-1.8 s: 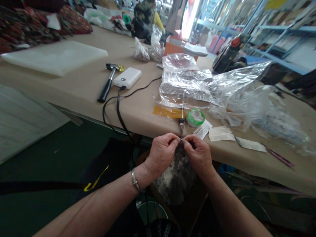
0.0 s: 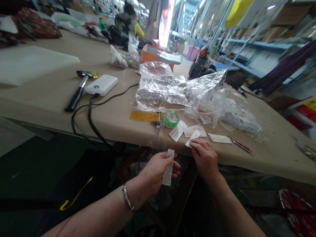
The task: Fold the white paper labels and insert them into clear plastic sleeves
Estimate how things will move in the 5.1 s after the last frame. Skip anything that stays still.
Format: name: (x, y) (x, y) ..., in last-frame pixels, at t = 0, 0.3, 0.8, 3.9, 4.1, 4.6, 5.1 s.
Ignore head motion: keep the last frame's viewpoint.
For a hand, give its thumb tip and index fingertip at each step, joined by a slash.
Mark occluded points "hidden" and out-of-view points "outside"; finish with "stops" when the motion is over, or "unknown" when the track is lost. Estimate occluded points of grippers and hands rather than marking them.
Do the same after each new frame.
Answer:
white paper label: (168, 167) (169, 171) (170, 176) (145, 208) (157, 202) (156, 197) (154, 194)
white paper label: (193, 138) (174, 162) (172, 165) (146, 204) (158, 201) (156, 195) (154, 192)
left hand: (176, 157)/(177, 158) (179, 160)/(181, 160) (179, 161)/(181, 162) (163, 188)/(166, 199) (167, 188)/(167, 199) (168, 185)/(167, 194) (166, 182)/(167, 188)
right hand: (192, 147)/(188, 143) (179, 172)/(173, 172) (174, 181)/(167, 179) (157, 185)/(153, 172) (165, 193)/(155, 178) (162, 186)/(158, 171) (162, 184)/(158, 167)

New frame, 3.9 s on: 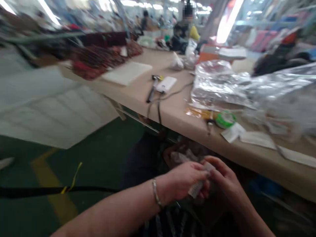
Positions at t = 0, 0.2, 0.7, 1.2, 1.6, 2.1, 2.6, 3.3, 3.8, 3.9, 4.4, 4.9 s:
white paper label: (199, 183) (211, 183) (209, 179) (207, 176) (206, 178) (206, 181) (206, 163) (209, 146) (210, 141) stops
white paper label: (201, 180) (213, 182) (210, 178) (208, 175) (207, 177) (208, 180) (207, 161) (210, 145) (211, 140) stops
left hand: (220, 174)/(221, 185) (223, 176)/(222, 185) (224, 175)/(221, 182) (220, 172)/(220, 178) (221, 172)/(219, 181) (224, 176)/(218, 183) (213, 161)/(211, 171) (210, 141)/(211, 146) (209, 138)/(210, 144) stops
right hand: (211, 171)/(206, 160) (220, 180)/(208, 165) (216, 173)/(211, 160) (214, 173)/(212, 157) (217, 176)/(207, 160) (221, 178)/(209, 166) (211, 158)/(211, 160) (213, 143)/(212, 145) (214, 140)/(213, 142) stops

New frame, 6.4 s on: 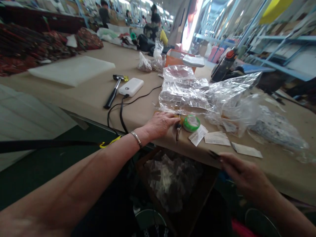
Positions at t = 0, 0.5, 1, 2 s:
pink-handled thread snips: (220, 159) (188, 144) (184, 149) (182, 152)
right hand: (223, 162)/(217, 158) (193, 148)/(190, 148) (197, 151)/(190, 152) (185, 156)/(180, 153)

